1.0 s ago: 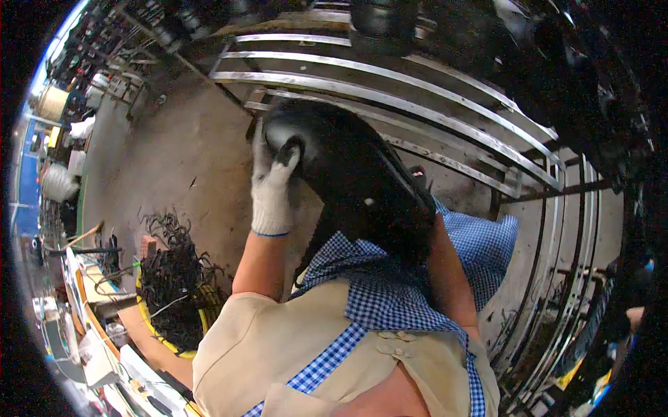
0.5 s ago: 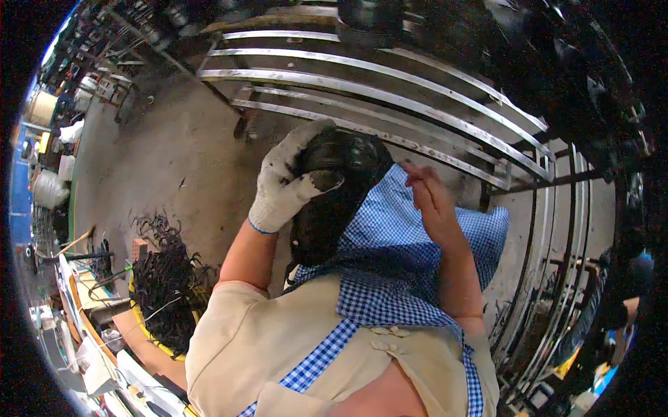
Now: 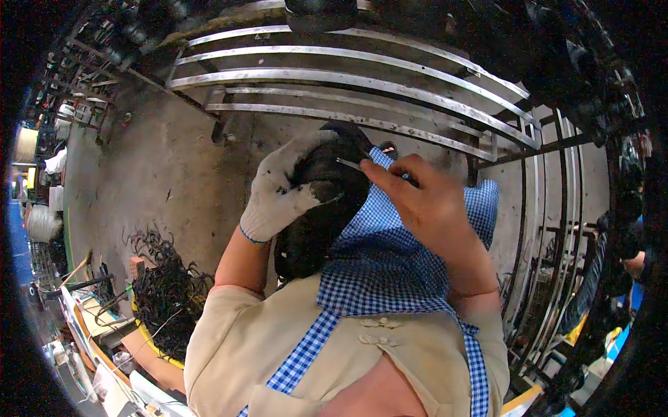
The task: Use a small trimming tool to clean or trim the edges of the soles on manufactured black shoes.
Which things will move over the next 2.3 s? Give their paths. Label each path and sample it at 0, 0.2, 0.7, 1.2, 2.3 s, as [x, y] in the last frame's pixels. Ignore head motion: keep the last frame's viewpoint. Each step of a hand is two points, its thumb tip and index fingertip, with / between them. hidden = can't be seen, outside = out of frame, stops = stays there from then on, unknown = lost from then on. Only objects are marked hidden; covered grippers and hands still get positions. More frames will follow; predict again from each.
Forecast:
black rubber boot: [324, 208] [326, 211] [329, 213] [331, 219] [354, 242]
small metal trimming knife: [360, 167] [359, 167] [363, 174] [382, 204] [401, 235]
left hand: [339, 195]/[331, 139] [338, 194]/[331, 140] [341, 194]/[332, 142] [356, 204]/[358, 152] [382, 238]/[395, 196]
right hand: [391, 189]/[367, 168] [390, 186]/[370, 165] [391, 190]/[372, 168] [401, 199]/[386, 180] [423, 231]/[422, 222]

